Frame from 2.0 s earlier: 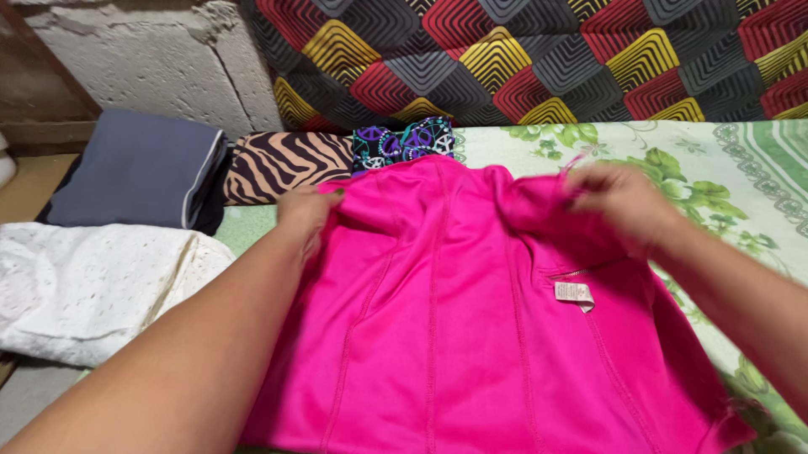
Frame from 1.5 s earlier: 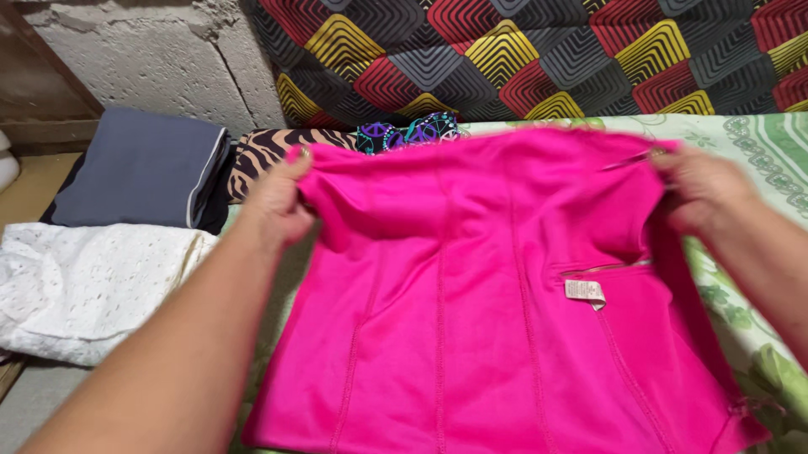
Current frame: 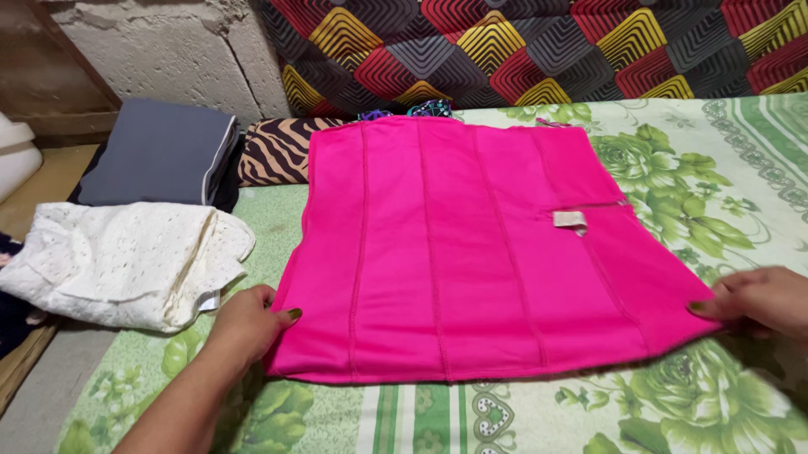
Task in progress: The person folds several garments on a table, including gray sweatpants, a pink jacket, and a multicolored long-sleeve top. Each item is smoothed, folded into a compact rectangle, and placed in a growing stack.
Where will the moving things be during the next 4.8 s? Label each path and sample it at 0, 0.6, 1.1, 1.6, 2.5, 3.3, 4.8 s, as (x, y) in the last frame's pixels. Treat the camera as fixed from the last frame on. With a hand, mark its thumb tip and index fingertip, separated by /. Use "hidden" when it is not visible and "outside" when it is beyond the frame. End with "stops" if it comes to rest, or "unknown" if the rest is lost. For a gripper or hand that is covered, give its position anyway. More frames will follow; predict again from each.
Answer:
bright pink jacket: (467, 250) (468, 251) (466, 226) (459, 202) (474, 232) (475, 241) (474, 265)
left hand: (296, 316)/(282, 306) (263, 373)/(292, 324) (297, 283)/(301, 281) (306, 242)/(303, 261) (489, 288)/(487, 258) (320, 212)/(295, 178) (307, 250)/(324, 243)
right hand: (695, 308)/(716, 318) (727, 347)/(697, 291) (696, 264)/(670, 254) (645, 220)/(639, 220) (507, 280)/(507, 234) (626, 189)/(643, 173) (644, 215)/(630, 205)

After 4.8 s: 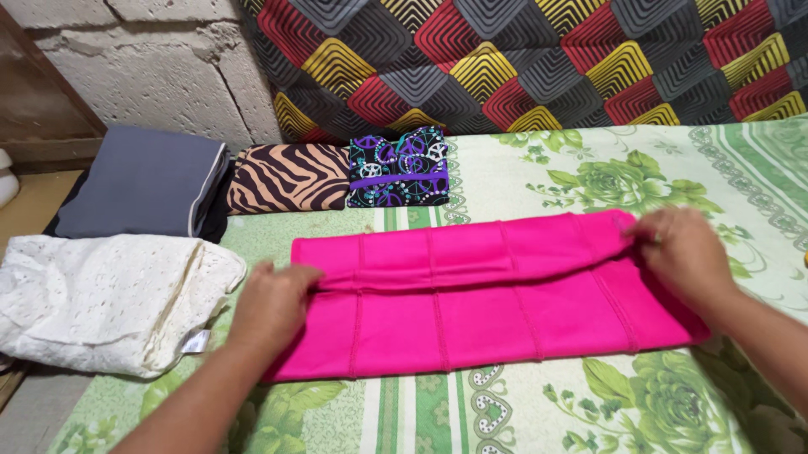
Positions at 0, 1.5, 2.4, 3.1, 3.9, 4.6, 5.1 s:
bright pink jacket: (473, 296) (475, 289) (545, 282) (547, 282) (546, 280) (551, 279) (544, 270)
left hand: (302, 281)/(320, 272) (314, 268)/(286, 290) (470, 262)/(458, 247) (465, 267)/(451, 237) (482, 262)/(466, 233) (443, 249)/(427, 213) (419, 292)/(426, 256)
right hand: (643, 246)/(629, 236) (654, 239)/(662, 233) (473, 248)/(457, 257) (479, 269)/(490, 233) (499, 263)/(508, 235) (473, 258)/(482, 226) (412, 259)/(412, 271)

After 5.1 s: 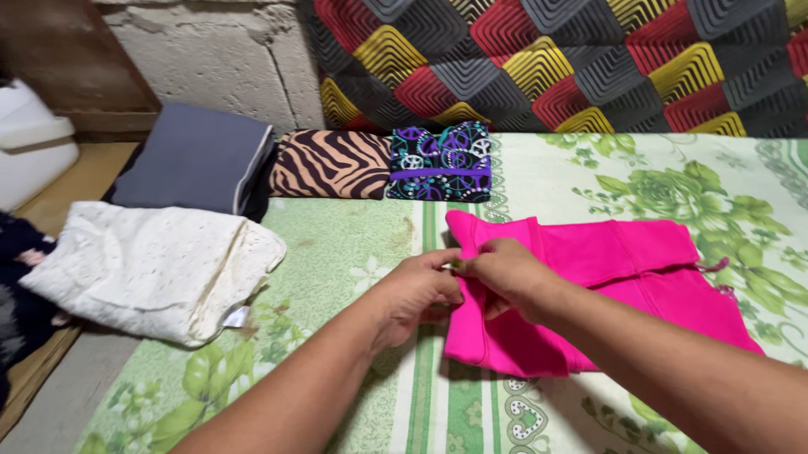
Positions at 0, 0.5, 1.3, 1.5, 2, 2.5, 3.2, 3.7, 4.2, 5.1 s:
bright pink jacket: (593, 284) (592, 282) (677, 294) (677, 294) (655, 292) (655, 275) (593, 283) (583, 290) (572, 289) (169, 262)
left hand: (460, 295)/(468, 259) (422, 261)/(423, 248) (658, 283)/(629, 238) (659, 291)/(631, 242) (644, 295)/(620, 246) (630, 257)/(596, 221) (564, 295)/(571, 264) (550, 282)/(533, 245) (492, 270)/(489, 280) (124, 212)/(132, 209)
right hand: (454, 262)/(452, 273) (459, 260)/(454, 253) (717, 272)/(691, 254) (718, 272)/(698, 265) (643, 262)/(642, 230) (638, 231)/(632, 206) (649, 225)/(645, 207) (611, 266)/(613, 233) (600, 253)/(594, 262) (253, 233)/(255, 233)

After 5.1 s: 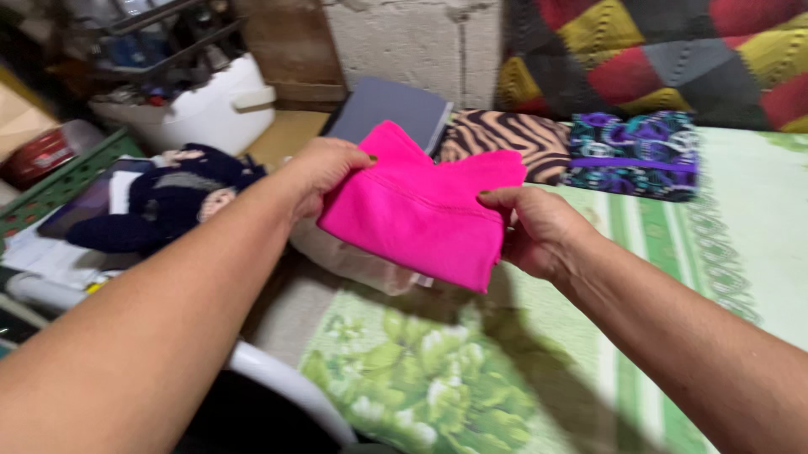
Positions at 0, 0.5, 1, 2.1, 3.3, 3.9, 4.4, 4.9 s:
bright pink jacket: (423, 208) (350, 126) (373, 103) (378, 110) stops
left hand: (372, 160)/(375, 159) (304, 82)/(309, 83) (337, 61)/(326, 36) (608, 161)/(602, 120) unknown
right hand: (485, 196)/(482, 196) (391, 118)/(392, 124) (408, 79)/(426, 62) (649, 208)/(673, 171) unknown

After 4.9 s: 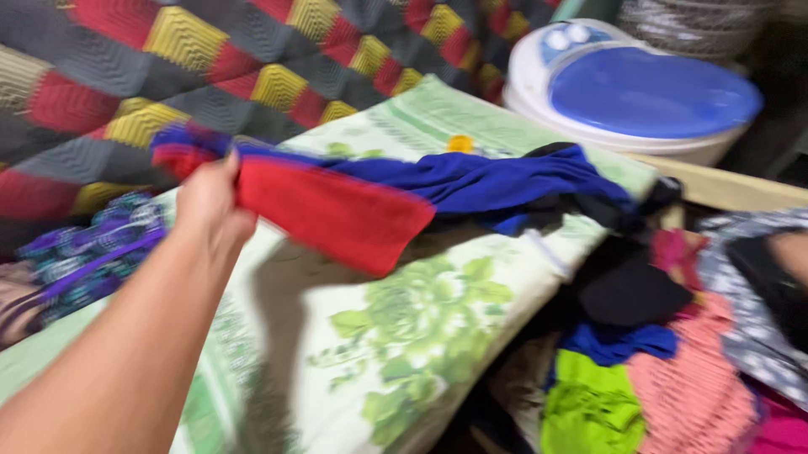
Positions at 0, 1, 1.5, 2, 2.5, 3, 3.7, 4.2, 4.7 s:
black, blue and red top: (404, 195) (188, 330) (237, 304) (214, 294) (239, 287) (248, 293) (258, 283) (219, 317) (234, 302)
left hand: (229, 150)/(237, 141) outside (31, 447)/outside outside outside (37, 374)/(47, 373) (3, 361)/outside (40, 338)/(62, 323) (175, 352)/(145, 331)

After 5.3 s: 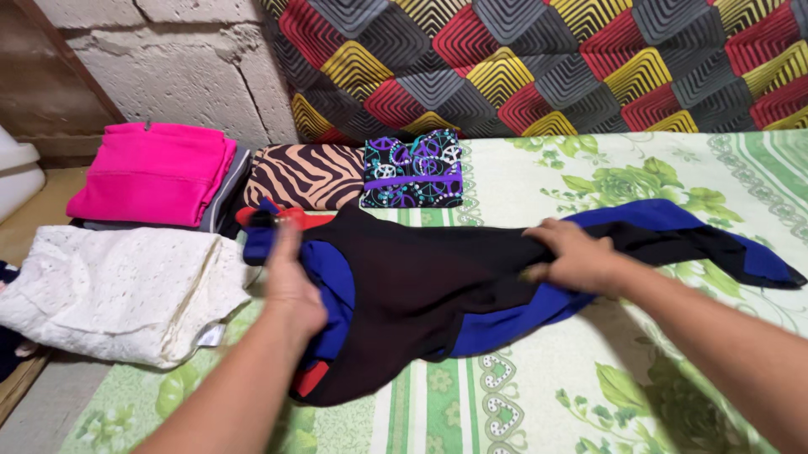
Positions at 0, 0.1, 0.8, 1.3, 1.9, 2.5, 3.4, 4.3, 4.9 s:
black, blue and red top: (467, 277) (466, 282) (496, 333) (503, 318) (517, 278) (509, 264) (510, 262) (506, 257) (532, 270)
left hand: (298, 223)/(323, 228) (340, 225)/(361, 234) (371, 246)/(387, 247) (439, 183)/(472, 198) (355, 256)/(341, 250) (326, 273)/(305, 249) (437, 277)/(419, 288) (361, 209)/(361, 216) (343, 303)/(336, 305)
right hand: (532, 268)/(530, 235) (524, 278)/(521, 250) (533, 254)/(526, 244) (473, 265)/(448, 265) (627, 248)/(625, 226) (682, 220)/(679, 212) (627, 293)/(622, 282) (639, 236)/(637, 246) (712, 270)/(693, 256)

